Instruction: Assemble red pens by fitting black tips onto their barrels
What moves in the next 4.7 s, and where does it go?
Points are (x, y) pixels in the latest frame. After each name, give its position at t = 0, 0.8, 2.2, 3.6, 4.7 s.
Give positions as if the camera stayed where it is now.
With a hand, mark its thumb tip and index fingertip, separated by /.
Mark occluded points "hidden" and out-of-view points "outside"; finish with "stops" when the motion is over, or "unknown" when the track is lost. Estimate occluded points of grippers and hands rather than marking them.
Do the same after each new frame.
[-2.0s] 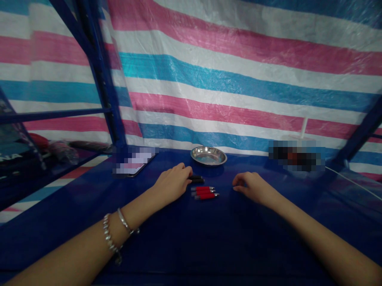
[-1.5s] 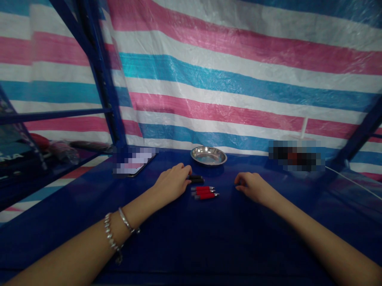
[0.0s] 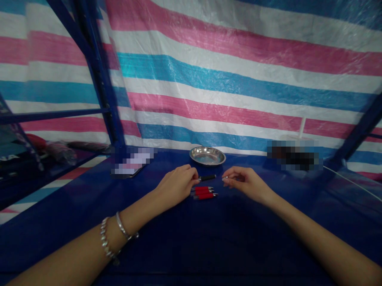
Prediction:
black pen: (207, 178) (212, 178) (214, 181) stops
left hand: (197, 180)/(197, 182) (201, 182)/(202, 184) (203, 185)/(204, 187) stops
right hand: (224, 180)/(223, 179) (224, 178)/(223, 174) (223, 183)/(223, 178) (224, 180)/(223, 178) (229, 171)/(226, 181)

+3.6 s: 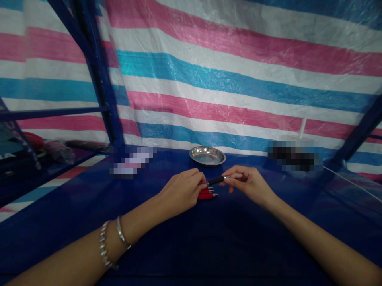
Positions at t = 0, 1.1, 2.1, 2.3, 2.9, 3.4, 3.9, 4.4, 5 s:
black pen: (215, 181) (217, 182) (214, 177) (215, 179) (215, 180) (215, 180) (203, 178) (199, 184) (199, 184)
left hand: (204, 185)/(205, 186) (205, 184)/(205, 186) (203, 181)/(203, 183) (203, 181)/(203, 184) (202, 181)/(203, 183) (202, 182)/(203, 183) (194, 178)/(193, 180) (191, 181)/(189, 182) (191, 183)/(190, 182)
right hand: (225, 180)/(223, 178) (229, 171)/(227, 181) (227, 176)/(226, 181) (227, 176)/(229, 186) (226, 176)/(228, 186) (225, 177)/(228, 186) (228, 173)/(221, 170) (230, 172)/(220, 167) (230, 173)/(220, 165)

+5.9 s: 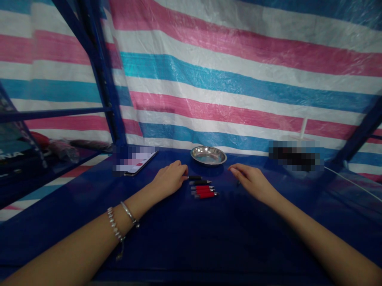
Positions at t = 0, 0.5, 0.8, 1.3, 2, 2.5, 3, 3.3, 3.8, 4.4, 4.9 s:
black pen: (195, 177) (195, 176) (200, 173) (204, 174) (213, 177) stops
left hand: (187, 176)/(187, 176) (187, 176)/(186, 177) (191, 175)/(191, 176) (195, 176)/(195, 176) (203, 180)/(204, 182) (204, 182)/(205, 184) (203, 182)/(204, 185) (203, 182)/(204, 184) (203, 182)/(205, 183) stops
right hand: (232, 171)/(228, 172) (238, 180)/(238, 176) (238, 182)/(238, 181) (239, 182)/(240, 181) (227, 177)/(224, 174) (225, 178)/(225, 175) (225, 181)/(225, 178) (225, 179)/(225, 178) (226, 175)/(229, 188) (226, 175)/(228, 188) (226, 177)/(226, 184)

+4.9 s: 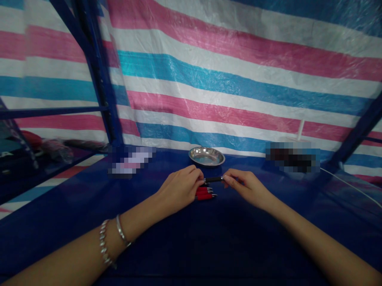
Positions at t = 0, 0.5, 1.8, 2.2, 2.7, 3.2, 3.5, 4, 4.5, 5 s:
black pen: (213, 180) (213, 179) (209, 176) (197, 176) (198, 178) (198, 178) (198, 178) (198, 178) (198, 178) hidden
red pen: (205, 197) (205, 197) (205, 197) (205, 197) (205, 197) (205, 197) (205, 197) (207, 201) (207, 201) (212, 190)
left hand: (202, 181)/(202, 183) (202, 181)/(203, 183) (199, 177)/(199, 179) (187, 177)/(187, 178) (187, 178)/(187, 179) (203, 191)/(200, 192) (203, 201)/(198, 196) (199, 206)/(194, 204) (197, 205)/(194, 206) (205, 195)/(200, 196)
right hand: (224, 178)/(224, 186) (225, 178)/(225, 184) (224, 179)/(222, 176) (225, 180)/(223, 178) (225, 179)/(220, 175) stops

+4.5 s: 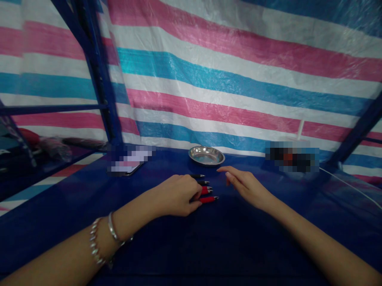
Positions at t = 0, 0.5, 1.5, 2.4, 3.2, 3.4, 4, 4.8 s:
red pen: (207, 199) (212, 189) (214, 183) (214, 182) (214, 182) (215, 182) (216, 180) (208, 187)
left hand: (197, 204)/(194, 205) (205, 193)/(200, 195) (206, 188)/(201, 189) (208, 190)/(199, 189) (204, 184)/(200, 188) (205, 184)/(201, 186) (206, 184)/(201, 187) (201, 175)/(198, 183)
right hand: (227, 175)/(218, 172) (227, 175)/(217, 173) (226, 174)/(226, 188) (224, 175)/(225, 188) (223, 179)/(226, 190) (223, 178)/(226, 189) (224, 176)/(228, 188) (216, 187)/(219, 191)

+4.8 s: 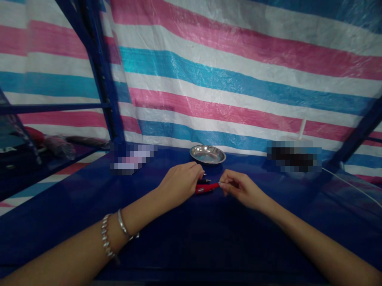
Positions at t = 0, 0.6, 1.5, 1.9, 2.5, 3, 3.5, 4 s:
red pen: (210, 186) (216, 176) (217, 175) (216, 175) (215, 179) (212, 197) stops
left hand: (203, 174)/(200, 182) (207, 179)/(203, 182) (207, 178)/(204, 182) (207, 178)/(204, 182) (208, 182)/(203, 186) (206, 197)/(199, 200) (199, 201)/(195, 201) (195, 198)/(192, 195)
right hand: (218, 186)/(221, 190) (225, 175)/(229, 183) (226, 171)/(226, 183) (224, 175)/(224, 178) (231, 175)/(231, 174) (246, 181)/(242, 181) (240, 183)/(239, 176) (234, 181)/(233, 176)

